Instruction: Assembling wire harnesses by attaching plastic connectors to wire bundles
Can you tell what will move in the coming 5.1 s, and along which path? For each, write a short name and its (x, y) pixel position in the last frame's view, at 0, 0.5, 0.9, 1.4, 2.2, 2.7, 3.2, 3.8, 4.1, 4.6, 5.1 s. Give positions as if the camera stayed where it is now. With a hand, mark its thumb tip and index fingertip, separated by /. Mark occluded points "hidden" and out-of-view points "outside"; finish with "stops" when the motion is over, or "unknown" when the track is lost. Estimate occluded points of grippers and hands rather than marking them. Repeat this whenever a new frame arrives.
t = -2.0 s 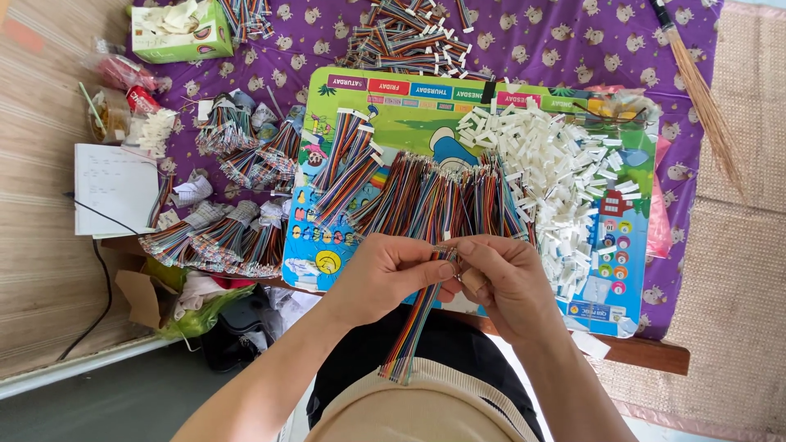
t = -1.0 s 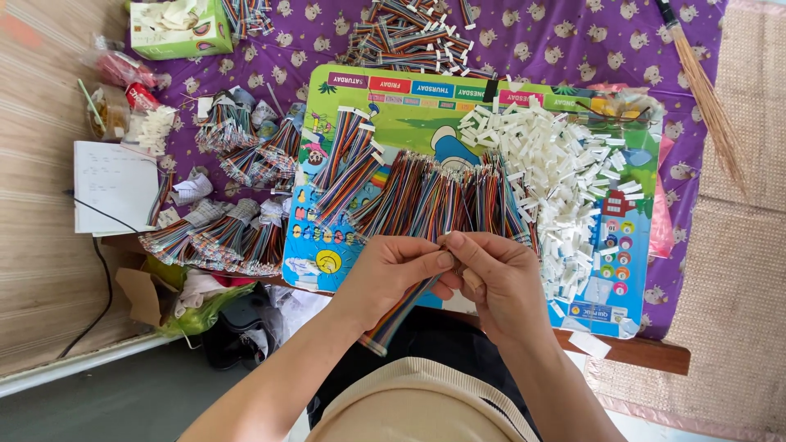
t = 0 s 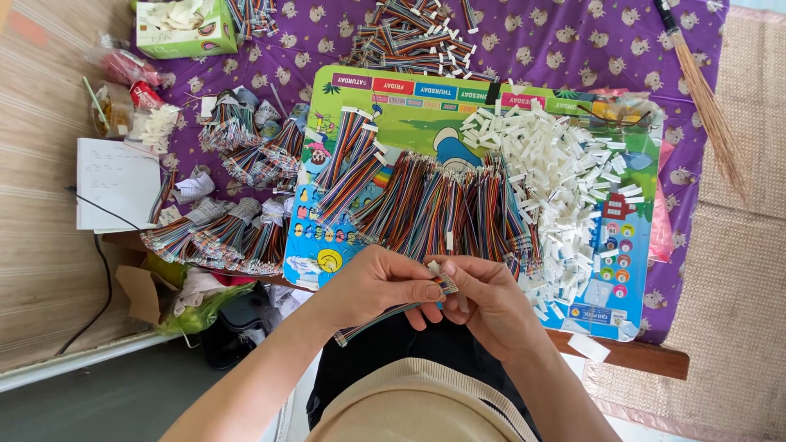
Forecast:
rainbow ribbon cable: (393, 308) (376, 303) (380, 295) (375, 296) (371, 298) (373, 290) (372, 290) (378, 273) (356, 231) (352, 178) (354, 182)
white plastic connector: (435, 268) (447, 279) (452, 283) (449, 289) (442, 291) (442, 288) (438, 288) (434, 264) (409, 208) (382, 152) (381, 152)
left hand: (439, 294)/(447, 297) (432, 297)/(433, 304) (436, 298)/(432, 306) (434, 297)/(435, 303) (429, 298)/(431, 306) (433, 294)/(433, 314) (420, 291)/(416, 315) (423, 272)/(412, 289) (403, 218)/(404, 235) (381, 165)/(380, 148) (425, 282)/(437, 255)
right hand: (447, 266)/(430, 261) (455, 288)/(445, 275) (459, 289)/(449, 276) (455, 290)/(446, 278) (443, 293)/(436, 283) (442, 294)/(441, 283) (437, 290)/(432, 284) (433, 273)/(434, 265) (462, 251)/(465, 247) (562, 210)/(579, 209) (595, 177)/(579, 196)

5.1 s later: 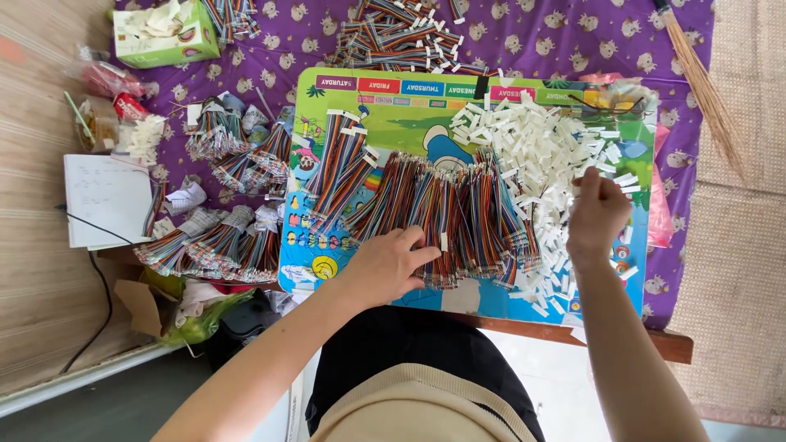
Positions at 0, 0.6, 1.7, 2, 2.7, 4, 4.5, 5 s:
rainbow ribbon cable: hidden (428, 270) (409, 256) (409, 300) (384, 300) (380, 324) (367, 321) (369, 321)
white plastic connector: hidden hidden hidden hidden hidden (467, 290) (445, 302) (447, 308)
handful of white connectors: (593, 193) (467, 296) (463, 327) (506, 287) (477, 300) (473, 320) (492, 320) (492, 322)
left hand: (423, 286)/(433, 257) (440, 252)/(433, 263) (414, 218)/(431, 221) (445, 268)/(444, 278) (429, 264)/(430, 276) (430, 312)/(434, 314) (425, 324)/(434, 323) (426, 329)/(436, 330)
right hand: (590, 169)/(574, 189) (438, 256)/(424, 265) (416, 325)/(410, 329) (467, 248)/(451, 251) (455, 229)/(426, 236) (443, 292)/(433, 291) (452, 308)/(437, 292) (456, 315)/(442, 298)

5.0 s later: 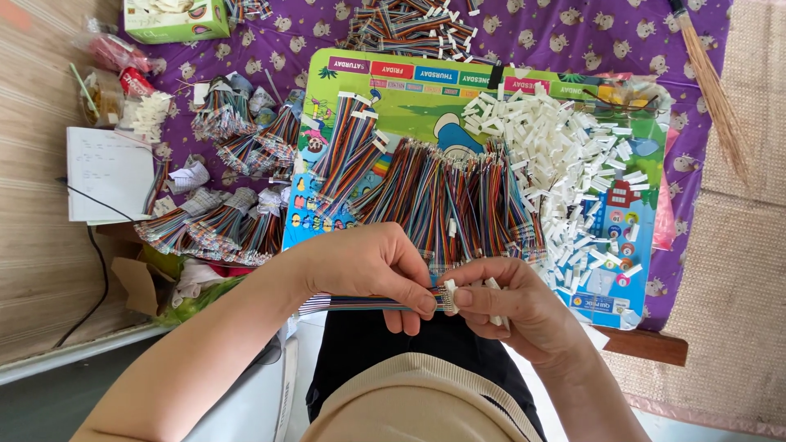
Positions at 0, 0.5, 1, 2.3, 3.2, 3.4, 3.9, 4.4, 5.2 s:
white plastic connector: (451, 293) (456, 295) (457, 280) (479, 276) (462, 295) (461, 296) (456, 293) (454, 285) (453, 280)
handful of white connectors: (496, 309) (498, 314) (497, 315) (513, 311) (511, 310) (509, 310) (506, 306) (498, 301) (496, 295)
left hand: (431, 311)/(441, 313) (435, 305)/(428, 320) (444, 309)/(434, 320) (449, 301)/(440, 316) (448, 314)/(433, 325) (445, 312)/(432, 324) (444, 312)/(424, 319) (442, 302)/(425, 313) (433, 285)/(424, 308)
right hand: (459, 301)/(446, 283) (465, 300)/(453, 288) (464, 285)/(461, 280) (486, 280)/(477, 275) (470, 302)/(460, 288) (470, 303)/(463, 288) (464, 299)/(461, 288) (458, 290)/(458, 282) (455, 287)/(456, 279)

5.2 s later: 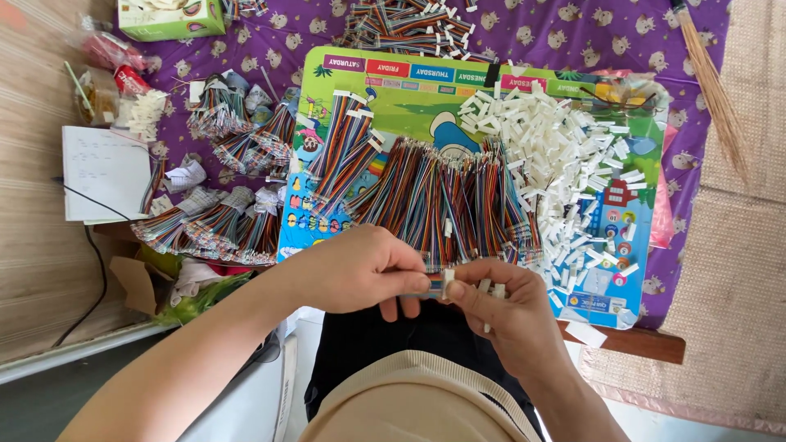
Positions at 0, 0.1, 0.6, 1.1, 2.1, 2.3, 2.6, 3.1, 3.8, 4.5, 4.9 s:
rainbow ribbon cable: (375, 290) (373, 289) (374, 278) (374, 282) (371, 257) (372, 252) (366, 257) (374, 250) (370, 250) (371, 250) (327, 137)
white plastic connector: (448, 281) (443, 285) (438, 269) (435, 275) (448, 253) (453, 252) (445, 252) (453, 249) (454, 251) (448, 249) (360, 111)
left hand: (428, 287)/(418, 309) (426, 290)/(408, 315) (428, 281)/(406, 295) (432, 284)/(410, 302) (443, 269)/(429, 250) (435, 275)/(420, 273) (436, 268)/(438, 266) (442, 286)/(433, 271) (432, 273)/(417, 285) (442, 265)/(448, 261) (366, 143)/(359, 122)
right hand: (451, 288)/(452, 280) (443, 293)/(444, 284) (447, 273)/(445, 267) (443, 275)/(440, 271) (458, 258)/(456, 259) (461, 262)/(460, 258) (456, 262)/(457, 261) (461, 260)/(460, 259) (465, 257)/(465, 256) (454, 259)/(454, 260) (494, 251)/(490, 260)

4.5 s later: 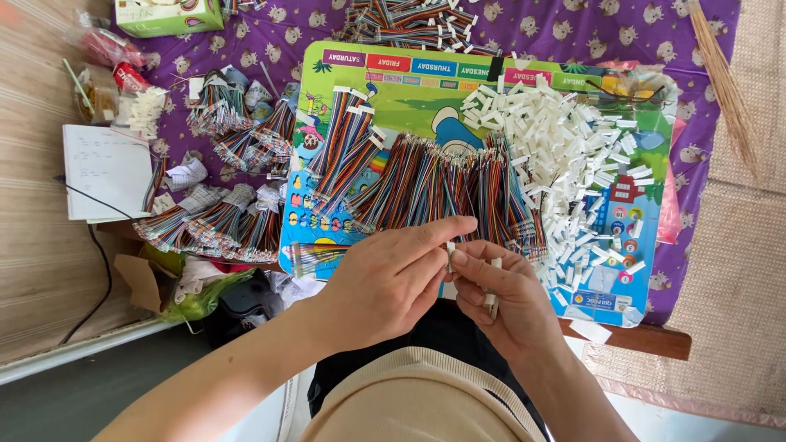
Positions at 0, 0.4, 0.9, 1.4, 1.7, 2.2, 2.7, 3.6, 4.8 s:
rainbow ribbon cable: (371, 255) (326, 135) (317, 137) stops
rainbow ribbon cable: hidden hidden (476, 215) (483, 226) (480, 209) (440, 207) (433, 221) (424, 238) (407, 304)
white plastic connector: (451, 255) (360, 109) (352, 108) stops
handful of white connectors: (493, 292) (508, 293) (522, 294) (504, 315) (500, 307) (497, 292) (490, 299) (481, 316) (503, 304)
left hand: (444, 265)/(450, 261) (367, 140)/(360, 119) (454, 239)/(457, 247) (455, 263)/(481, 282) (467, 272)/(487, 261) (468, 262)/(441, 290) (444, 212)/(459, 219) (422, 191)/(441, 199) (457, 276)/(458, 294)
right hand: (456, 258)/(457, 259) (497, 248)/(493, 257) (499, 253)/(491, 259) (456, 296)/(464, 314) (463, 283)/(481, 309) (453, 282)/(472, 307) (445, 293)/(459, 312) (438, 310)/(457, 331) (478, 245)/(458, 257)

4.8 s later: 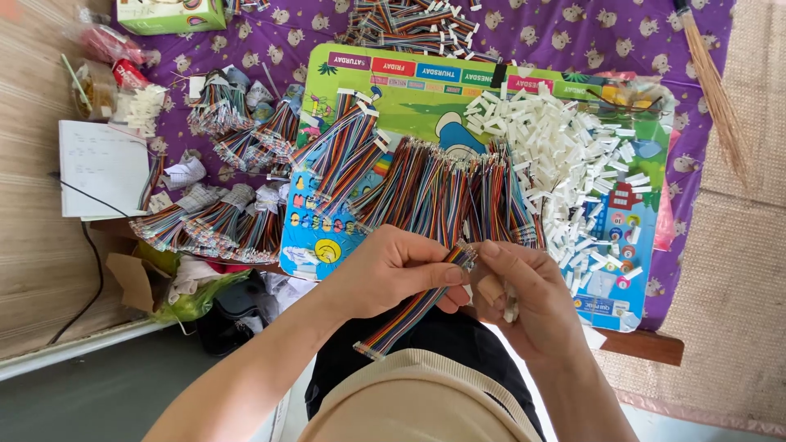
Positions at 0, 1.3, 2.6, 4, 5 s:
rainbow ribbon cable: (415, 304) (413, 312) (404, 296) (385, 321) (384, 314)
handful of white connectors: (510, 306) (492, 303) (490, 300) (502, 306) (505, 317)
left hand: (467, 277)/(468, 295) (464, 291)/(461, 299) (454, 267)/(456, 274) (434, 328)/(442, 330) (440, 312)/(442, 319)
right hand: (486, 247)/(465, 258) (473, 249)/(459, 270) (487, 239)/(451, 246) (461, 308)/(460, 296) (470, 302)/(462, 289)

